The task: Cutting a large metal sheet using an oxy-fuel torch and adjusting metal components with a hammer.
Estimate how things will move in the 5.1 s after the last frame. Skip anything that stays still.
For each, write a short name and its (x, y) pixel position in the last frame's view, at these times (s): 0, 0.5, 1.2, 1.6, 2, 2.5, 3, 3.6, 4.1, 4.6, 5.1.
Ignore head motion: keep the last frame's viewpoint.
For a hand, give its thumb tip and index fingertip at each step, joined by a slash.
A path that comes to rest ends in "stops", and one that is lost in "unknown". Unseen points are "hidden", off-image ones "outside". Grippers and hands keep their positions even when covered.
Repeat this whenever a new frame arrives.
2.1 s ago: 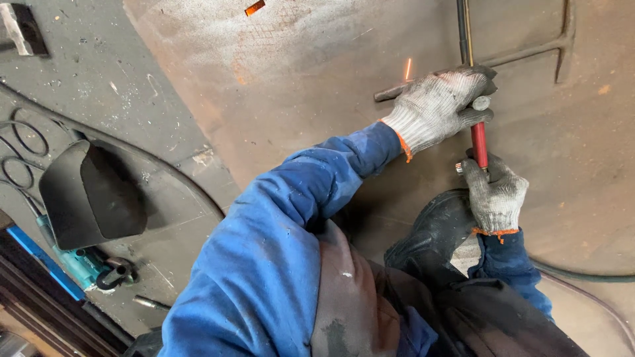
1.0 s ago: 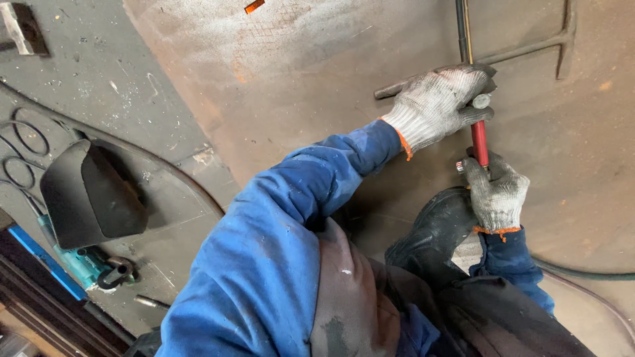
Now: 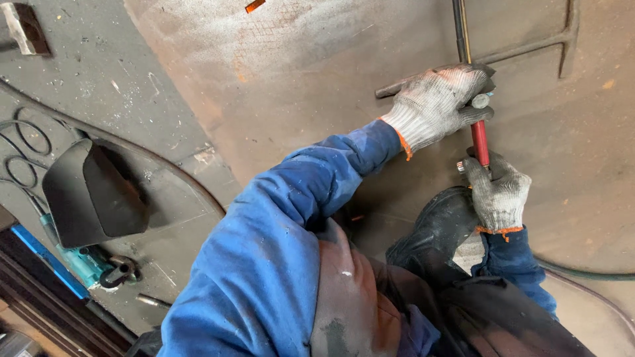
red-handled oxy-fuel cutting torch: (476, 117) (475, 118) (473, 119) (473, 119) (473, 119) (473, 120) (473, 120) (477, 120) (597, 122) (596, 142) (596, 145)
T-shaped steel chipping hammer: (504, 55) (504, 55) (504, 55) (504, 55) (504, 55) (504, 55) (504, 55) (504, 55) (512, 63) (491, 57) outside
left hand: (489, 115)/(479, 90) (488, 116)/(477, 91) (485, 116)/(476, 93) (485, 116)/(476, 94) (486, 117)/(475, 94) (486, 117)/(476, 92) (484, 117)/(479, 91) (488, 116)/(481, 95) (461, 102)/(472, 68) (424, 82)/(417, 66) (327, 12)/(317, 10)
right hand: (470, 163)/(473, 153) (469, 163)/(473, 152) (467, 163)/(472, 153) (467, 163)/(471, 153) (466, 164)/(471, 154) (468, 163)/(472, 154) (469, 163)/(473, 153) (469, 164)/(474, 154) (540, 190)/(534, 179) (537, 200)/(534, 190) (542, 201)/(540, 190)

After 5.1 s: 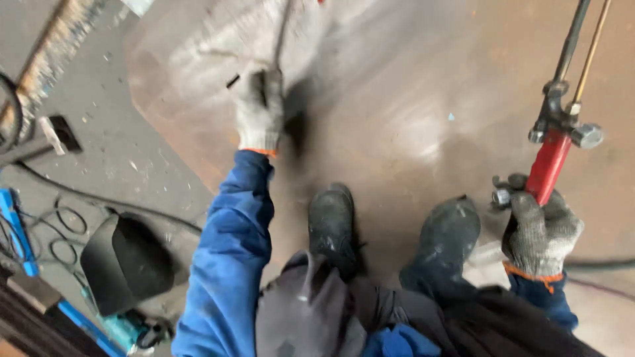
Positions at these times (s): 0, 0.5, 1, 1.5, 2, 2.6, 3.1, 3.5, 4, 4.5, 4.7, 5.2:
red-handled oxy-fuel cutting torch: (559, 127) (549, 119) (562, 121) (556, 124) (554, 120) (550, 109) (557, 114) (559, 119) (568, 118) (570, 121) (561, 123) (557, 121)
T-shaped steel chipping hammer: (283, 30) (304, 26) (284, 9) (294, 15) (296, 31) (307, 12) (320, 14) (311, 17) (308, 4) outside outside (376, 34)
left hand: (278, 70)/(273, 70) (284, 69)/(272, 70) (283, 57)/(271, 61) (281, 60)/(267, 67) (297, 70)/(279, 77) (305, 60)/(288, 73) (305, 56)/(284, 65) (304, 50)/(279, 62) (294, 25)/(265, 28) (282, 6)/outside (269, 9)/outside (388, 89)/(376, 94)

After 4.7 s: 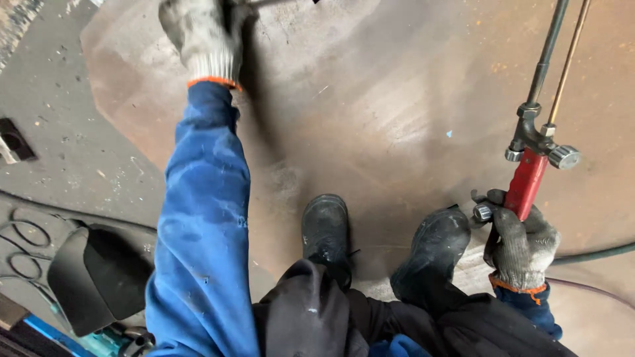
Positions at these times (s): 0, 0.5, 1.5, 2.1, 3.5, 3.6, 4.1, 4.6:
red-handled oxy-fuel cutting torch: (536, 143) (532, 143) (512, 135) (509, 141) (426, 179) (422, 183) (411, 198) (424, 197)
T-shaped steel chipping hammer: (266, 3) (354, 49) (404, 127) (433, 123) (429, 115) stops
left hand: (240, 16)/(212, 5) (368, 107)/(356, 109) (363, 163)/(357, 147) (389, 163)/(392, 141) (424, 207)/(431, 164) (419, 205)/(426, 165) (413, 223)/(422, 198) (452, 237)/(460, 211)
right hand: (502, 212)/(499, 196) (501, 212)/(497, 195) (493, 208)/(489, 192) (490, 214)/(489, 202) (435, 232)/(440, 217) (432, 236)/(439, 220) (414, 252)/(426, 230) (424, 253)/(432, 234)

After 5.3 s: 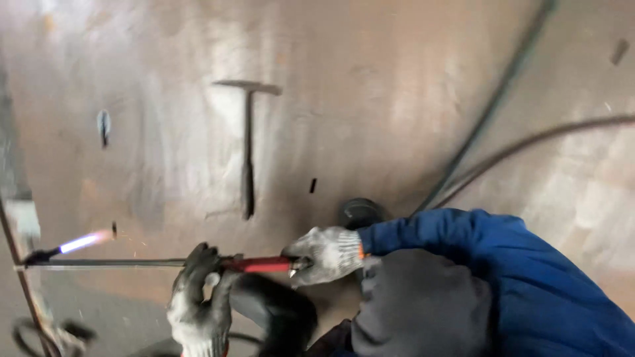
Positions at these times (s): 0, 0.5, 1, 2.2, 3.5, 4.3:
red-handled oxy-fuel cutting torch: (218, 264) (222, 275) (315, 198) (292, 203) (296, 198) (301, 181)
left hand: (235, 277)/(216, 266) (241, 277)/(222, 268) (308, 223)/(306, 194) (282, 221)/(271, 200) (293, 205)/(280, 183) (306, 253)/(313, 231)
right hand: (299, 292)/(292, 269) (306, 286)/(298, 264) (368, 252)/(365, 226) (335, 240)/(339, 234) (332, 234)/(334, 225) (334, 231)/(333, 220)

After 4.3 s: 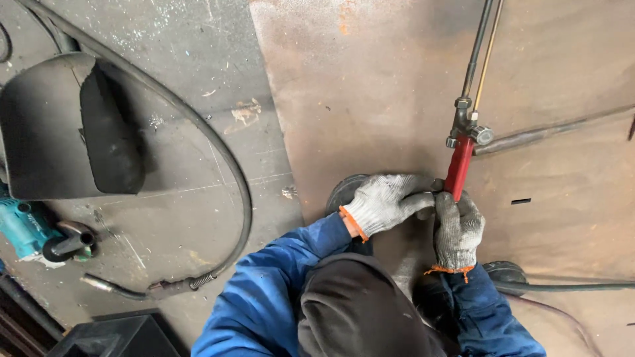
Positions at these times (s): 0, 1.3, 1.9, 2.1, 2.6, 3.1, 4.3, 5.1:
red-handled oxy-fuel cutting torch: (465, 134) (446, 134) (427, 145) stops
left hand: (432, 202)/(434, 184) (431, 177)/(420, 135) (446, 150)/(450, 111) (445, 148)/(450, 113) stops
right hand: (444, 196)/(437, 185) (433, 199)/(425, 193) (418, 198)/(413, 196) (419, 197)/(414, 194) stops

